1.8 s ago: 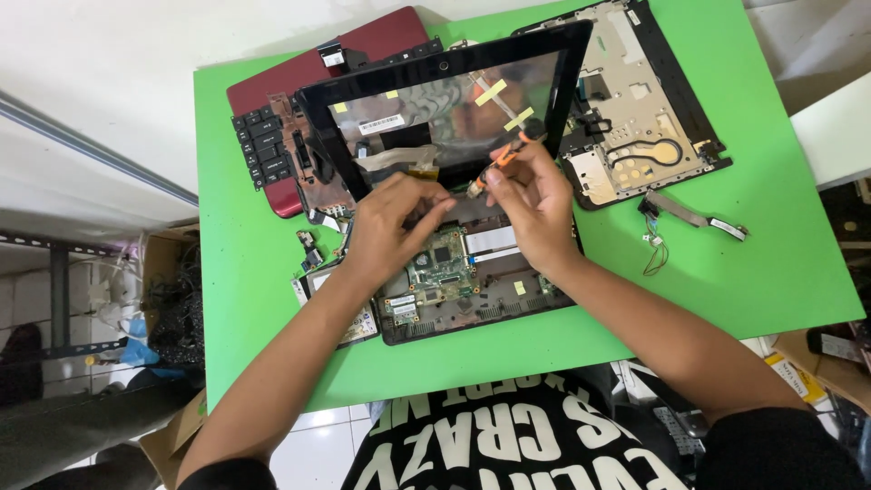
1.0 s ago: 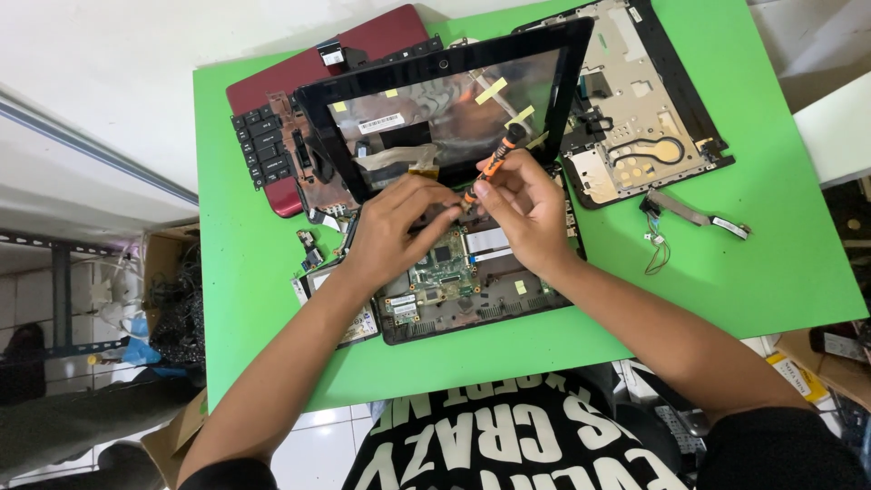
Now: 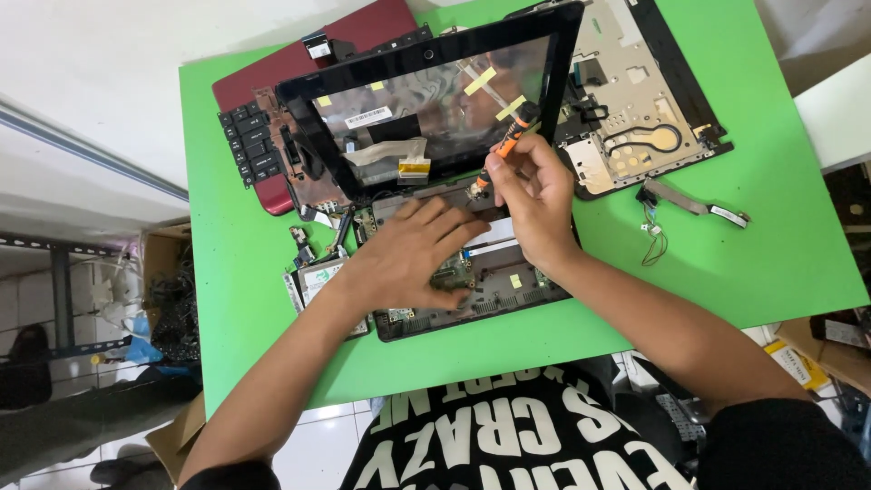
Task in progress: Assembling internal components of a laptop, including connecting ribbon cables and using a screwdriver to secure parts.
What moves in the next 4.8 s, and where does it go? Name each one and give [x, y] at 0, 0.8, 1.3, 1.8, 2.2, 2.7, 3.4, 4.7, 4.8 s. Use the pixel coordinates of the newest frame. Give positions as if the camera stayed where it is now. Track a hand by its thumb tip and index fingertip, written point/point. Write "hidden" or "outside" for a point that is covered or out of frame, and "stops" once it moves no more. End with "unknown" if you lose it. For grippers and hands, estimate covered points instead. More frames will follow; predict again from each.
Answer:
orange and black screwdriver: [504, 148] [500, 151] [512, 147] [505, 149] [507, 148] [507, 149] [506, 150] [521, 145] [522, 145]
left hand: [463, 295]/[480, 233] [468, 296]/[463, 241] [459, 240]/[457, 228] [457, 242]/[457, 234] [454, 242]/[470, 226] [457, 241]/[465, 228] [463, 252]/[448, 258] [461, 232]/[463, 230] [462, 231]/[463, 228]
right hand: [491, 158]/[495, 159] [487, 161]/[489, 162] [504, 154]/[504, 153] [497, 156]/[496, 157] [498, 155]/[497, 156] [499, 154]/[499, 158] [499, 156]/[498, 158] [518, 146]/[517, 150] [517, 148]/[515, 149]

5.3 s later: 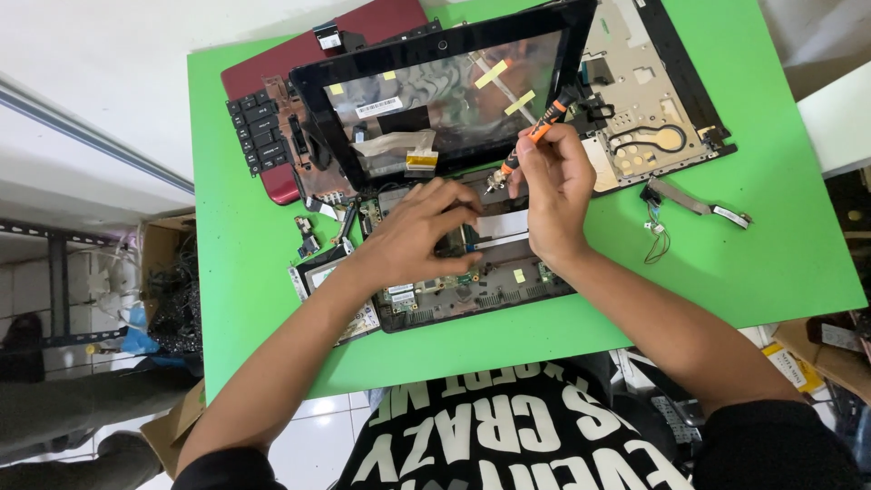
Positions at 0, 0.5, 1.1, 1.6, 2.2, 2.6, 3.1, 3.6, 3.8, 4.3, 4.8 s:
orange and black screwdriver: [532, 139] [537, 141] [575, 192] [560, 190] [564, 187] [563, 188] [553, 187] [550, 183] [564, 189] [566, 185] [524, 215]
left hand: [480, 259]/[474, 232] [481, 253]/[472, 242] [469, 225]/[474, 206] [469, 229]/[473, 215] [468, 234]/[477, 212] [468, 233]/[480, 212] [469, 234]/[480, 211] [469, 233]/[480, 212] [481, 243]/[484, 215] [488, 245]/[485, 235] [482, 233]/[479, 236]
right hand: [527, 141]/[526, 144] [526, 153]/[533, 159] [559, 205]/[585, 208] [545, 207]/[571, 211] [558, 227]/[570, 207] [559, 229]/[568, 205] [552, 234]/[565, 193] [556, 232]/[566, 185] [550, 217]/[569, 199] [540, 203]/[565, 203] [510, 252]/[515, 218]

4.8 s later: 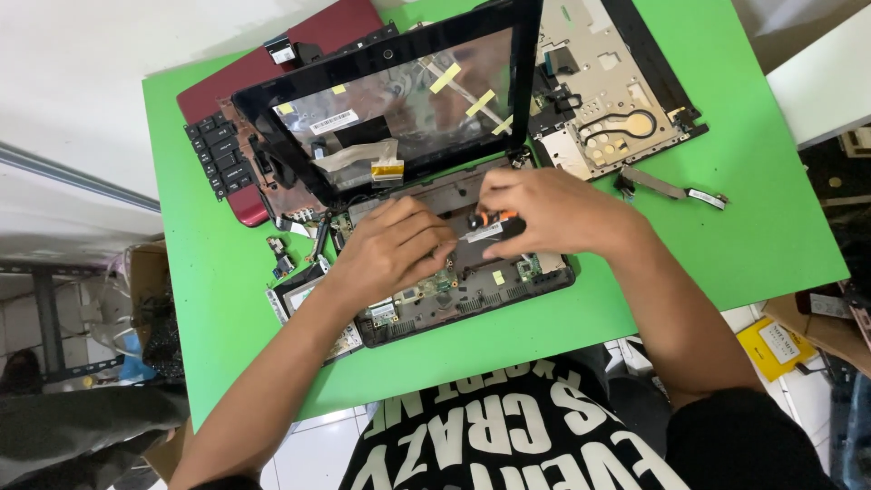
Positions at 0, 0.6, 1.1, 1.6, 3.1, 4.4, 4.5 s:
orange and black screwdriver: [497, 216] [618, 205] [652, 204] [618, 182] [571, 130] [440, 267] [436, 269]
white flat ribbon cables: [483, 234] [583, 215] [626, 203] [604, 196] [593, 217] stops
left hand: [453, 241]/[450, 243] [438, 227]/[444, 220] [442, 225]/[449, 215] [443, 233]/[452, 227] [422, 230]/[433, 230] [394, 214]/[399, 203] [391, 212]/[400, 200]
right hand: [485, 256]/[489, 220] [594, 223]/[617, 230] [622, 234]/[642, 228] [587, 202]/[608, 196] [573, 104]/[554, 136] [424, 282]/[424, 265] [419, 283]/[419, 265]

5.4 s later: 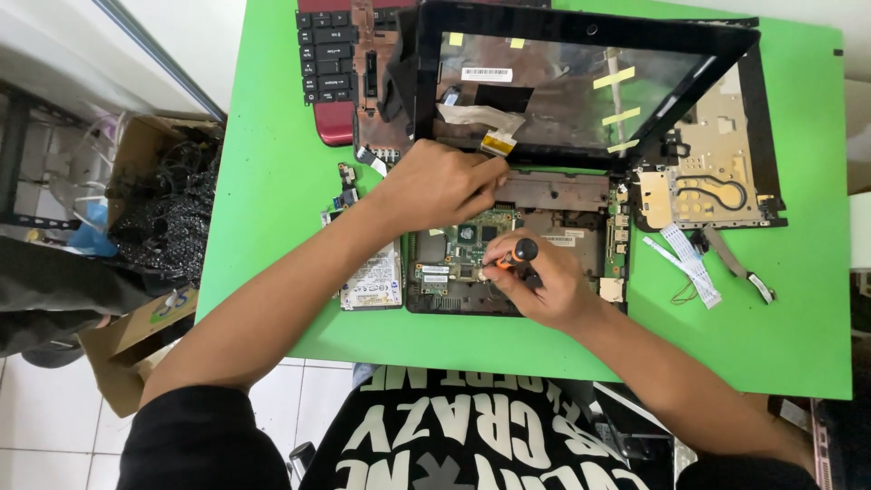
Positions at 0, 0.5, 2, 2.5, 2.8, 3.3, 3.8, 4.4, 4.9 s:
orange and black screwdriver: [508, 261] [500, 279] [498, 274] [496, 257] [497, 261] [496, 263] [512, 276] [502, 272] [518, 278]
left hand: [494, 186]/[497, 178] [494, 186]/[500, 175] [512, 279]/[532, 277] [520, 284]/[507, 261] [531, 282]/[498, 262] [517, 252]/[528, 247] [522, 279]/[525, 263] [525, 272]/[528, 274] [530, 292]/[535, 275]
right hand: [487, 266]/[492, 253] [475, 282]/[493, 275] [458, 277]/[470, 272] [477, 273]/[474, 277] [480, 273]/[482, 270] [489, 275]/[484, 270] [478, 286]/[482, 270] [490, 275]/[495, 272] [487, 283]/[491, 276]

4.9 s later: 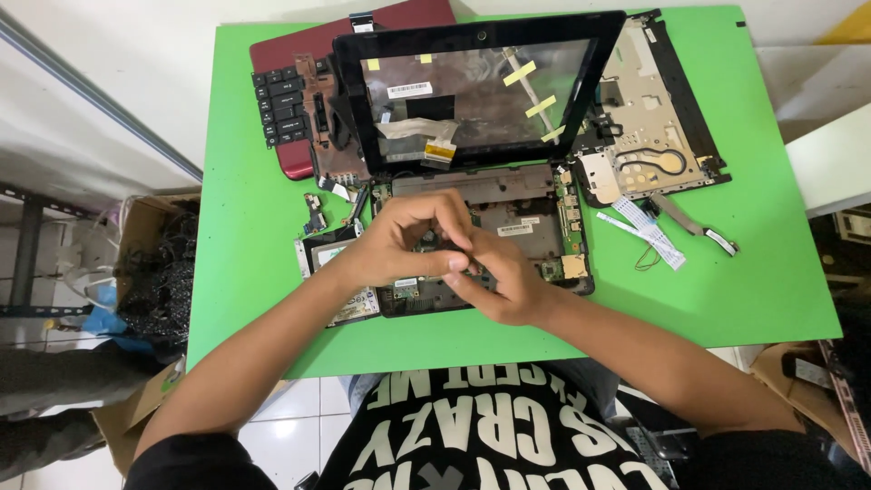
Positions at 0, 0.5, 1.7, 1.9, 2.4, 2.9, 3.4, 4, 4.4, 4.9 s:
orange and black screwdriver: [465, 259] [458, 257] [460, 250] [457, 248] [456, 242] [454, 243] [454, 244] [450, 244] [454, 239] [447, 236]
left hand: [471, 264]/[472, 248] [476, 271]/[469, 246] [460, 237]/[468, 223] [472, 246]/[472, 227] [465, 231]/[469, 219] [460, 221]/[463, 218] [469, 233]/[461, 218] [469, 233]/[459, 216] [457, 215]/[465, 212] [466, 218]/[451, 204]
right hand: [444, 272]/[447, 265] [449, 263]/[459, 251] [454, 256]/[452, 244] [449, 262]/[451, 240] [451, 255]/[453, 239] [448, 258]/[451, 234] [438, 258]/[443, 237] [440, 252]/[444, 232] [446, 254]/[448, 225] [445, 252]/[451, 228]

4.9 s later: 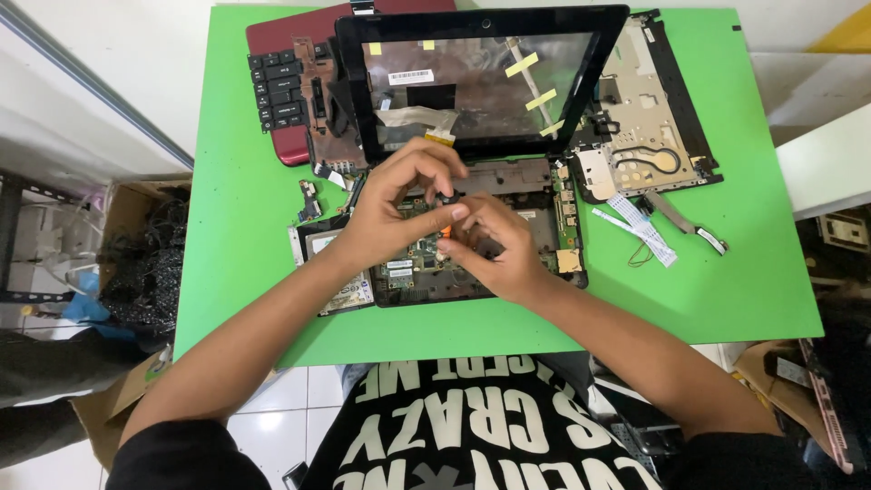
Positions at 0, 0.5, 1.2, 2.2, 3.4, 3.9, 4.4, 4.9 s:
orange and black screwdriver: [446, 225] [422, 219] [514, 170] [526, 199] [511, 197] [527, 194] stops
left hand: [467, 207]/[452, 192] [460, 199]/[451, 192] [472, 224]/[462, 213] [463, 203]/[472, 184] [483, 224]/[488, 214] [429, 179]/[428, 180] [408, 258]/[393, 247] [409, 281]/[393, 260]
right hand: [443, 241]/[450, 218] [433, 256]/[439, 213] [494, 191]/[505, 178] [480, 201]/[470, 198] [530, 156]/[495, 169] [547, 164]/[494, 177] [549, 153]/[505, 172] [538, 158]/[497, 176]

